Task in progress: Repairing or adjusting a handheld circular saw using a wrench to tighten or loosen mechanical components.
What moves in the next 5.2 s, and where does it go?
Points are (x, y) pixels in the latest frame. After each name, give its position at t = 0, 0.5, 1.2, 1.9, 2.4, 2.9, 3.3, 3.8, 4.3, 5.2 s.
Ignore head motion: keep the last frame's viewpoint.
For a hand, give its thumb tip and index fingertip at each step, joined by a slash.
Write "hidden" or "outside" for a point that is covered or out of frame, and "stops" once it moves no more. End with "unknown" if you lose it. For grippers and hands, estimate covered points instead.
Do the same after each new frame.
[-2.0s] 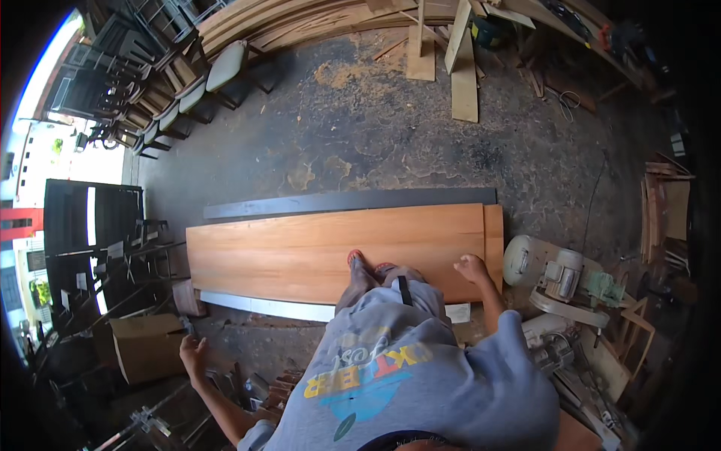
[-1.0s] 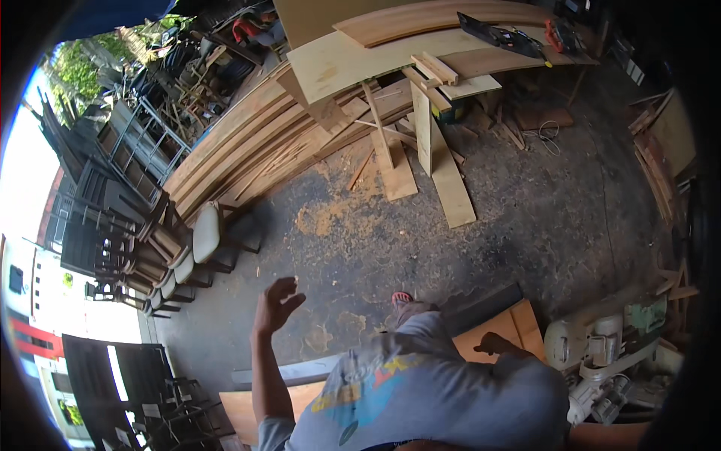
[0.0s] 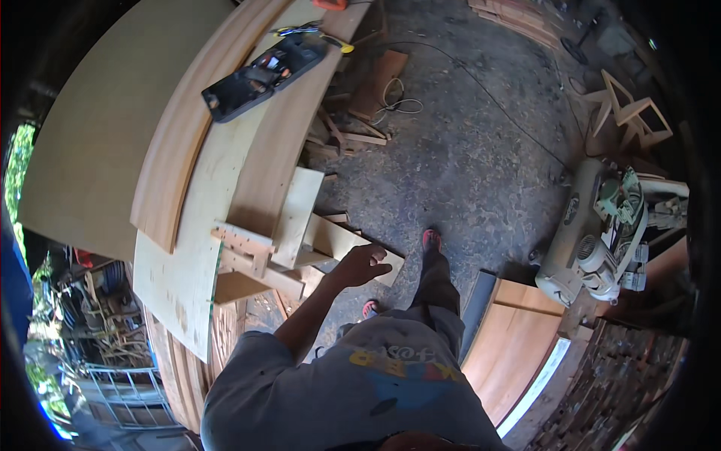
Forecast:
left hand: (386, 271)/(381, 260) (396, 164)/(390, 161) (385, 55)/(380, 56) outside outside outside outside outside (338, 3)/(341, 8) (310, 46)/(311, 51)
right hand: (449, 391)/(457, 397) (508, 275)/(510, 279) (552, 131)/(548, 142) (481, 2)/(479, 7) outside outside stops

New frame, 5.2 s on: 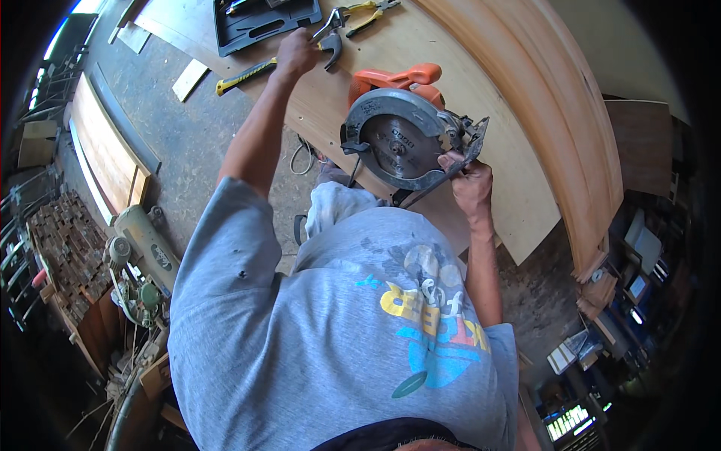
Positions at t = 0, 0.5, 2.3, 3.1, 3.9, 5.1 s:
silver adjustable wrench: (327, 27) (346, 147) (370, 139) (369, 142) (368, 147) (407, 193)
left hand: (314, 46)/(309, 45) (326, 146)/(314, 144) (374, 149)/(356, 142) (373, 145)/(355, 144) (373, 152)/(354, 151) (391, 162)/(406, 177)

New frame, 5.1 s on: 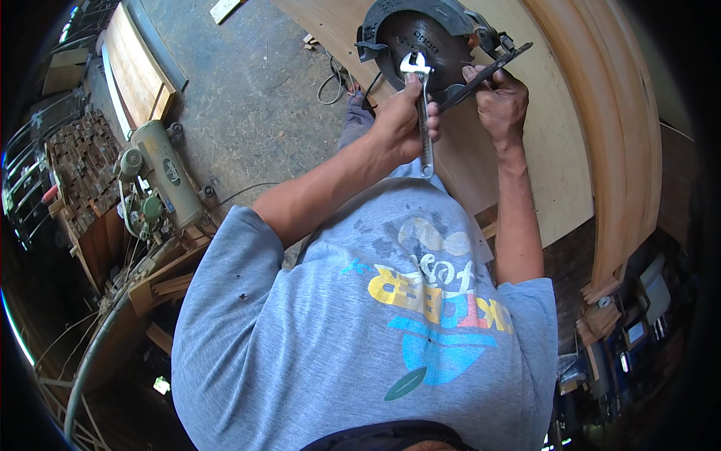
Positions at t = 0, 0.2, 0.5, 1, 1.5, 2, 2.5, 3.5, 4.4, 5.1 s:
silver adjustable wrench: (422, 107) (434, 105) (396, 59) (367, 66) (380, 28) (399, 30) (397, 37) (381, 63) (400, 77) (399, 71)
left hand: (409, 73)/(425, 93) (415, 65)/(429, 78) (400, 35)/(402, 34) (377, 63)/(378, 79) (374, 24)/(349, 21) (395, 7)/(385, 3) (391, 23)/(375, 15) (379, 67)/(373, 87) (406, 75)/(407, 104) (393, 78)/(391, 102)
right hand: (467, 76)/(467, 76) (468, 75)/(468, 82) (464, 77)/(463, 84) (456, 78)/(456, 86) (457, 74)/(456, 74) (457, 70)/(460, 67) (458, 71)/(460, 68) (458, 70)/(461, 74) (463, 72)/(464, 75) (469, 73)/(469, 72)

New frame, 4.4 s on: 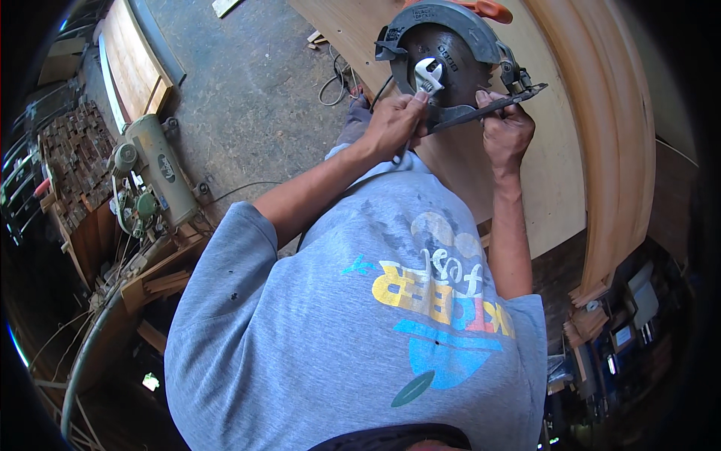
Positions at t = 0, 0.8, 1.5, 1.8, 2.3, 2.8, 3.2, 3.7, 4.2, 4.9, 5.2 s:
silver adjustable wrench: (421, 95) (417, 86) (426, 112) (418, 86) (424, 90) (397, 71) (419, 40) (421, 43) (425, 46) (421, 41) (412, 49)
left hand: (428, 94)/(426, 121) (413, 94)/(407, 116) (430, 98)/(433, 128) (417, 85)/(409, 113) (433, 86)/(429, 121) (398, 71)/(388, 95) (417, 45)/(398, 33) (417, 40)/(397, 22) (418, 34)/(405, 23) (416, 37)/(415, 34) (412, 47)/(384, 40)

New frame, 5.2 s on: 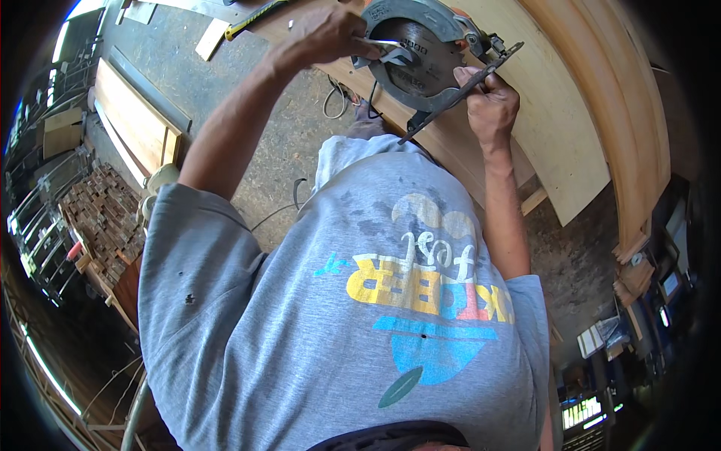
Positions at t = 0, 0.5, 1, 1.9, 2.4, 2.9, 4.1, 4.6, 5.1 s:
orange and grey circular saw: (421, 54) (421, 56) (420, 53) (434, 52) (437, 57) (421, 48) (441, 75) stops
silver adjustable wrench: (383, 48) (390, 78) (402, 89) (329, 31) (313, 20) stops
left hand: (382, 47)/(355, 47) (393, 83)/(386, 100) (412, 87)/(413, 114) (327, 41)/(324, 42) (361, 40)/(357, 40) (414, 63)/(403, 66) outside outside outside
right hand: (462, 77)/(459, 72) (463, 76)/(462, 74) (462, 75)/(464, 74) (474, 83)/(477, 81) (477, 88)/(481, 85) (465, 77)/(466, 74) (495, 219)/(493, 230) (478, 212)/(479, 217) (537, 179)/(539, 181)

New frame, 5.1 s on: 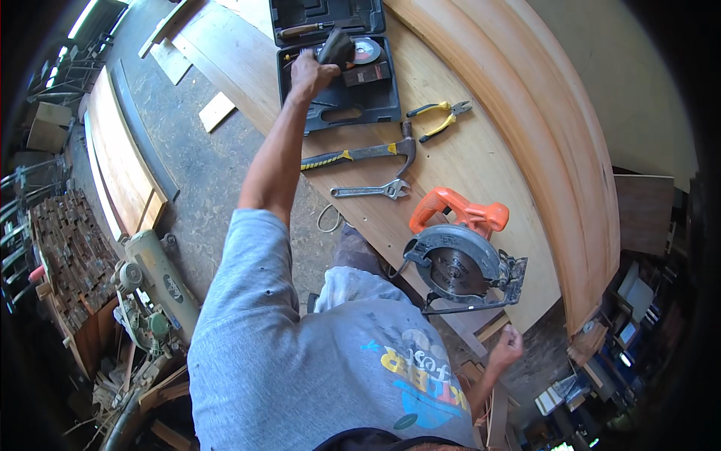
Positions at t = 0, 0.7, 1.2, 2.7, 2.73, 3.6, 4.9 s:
dark grey tool pouch: (335, 50) (457, 211) (452, 197) (598, 313) (594, 317) (517, 251) (524, 257)
left hand: (334, 71)/(318, 63) (428, 217)/(430, 181) (432, 193)/(441, 154) (588, 295)/(586, 281) (586, 302)/(584, 287) (533, 251)/(534, 239) (488, 280)/(485, 266)
right hand: (507, 329)/(507, 327) (506, 219)/(486, 206) (475, 220)/(481, 208) (616, 327)/(611, 327) (612, 331)/(607, 333) (508, 256)/(507, 261) (536, 266)/(535, 264)

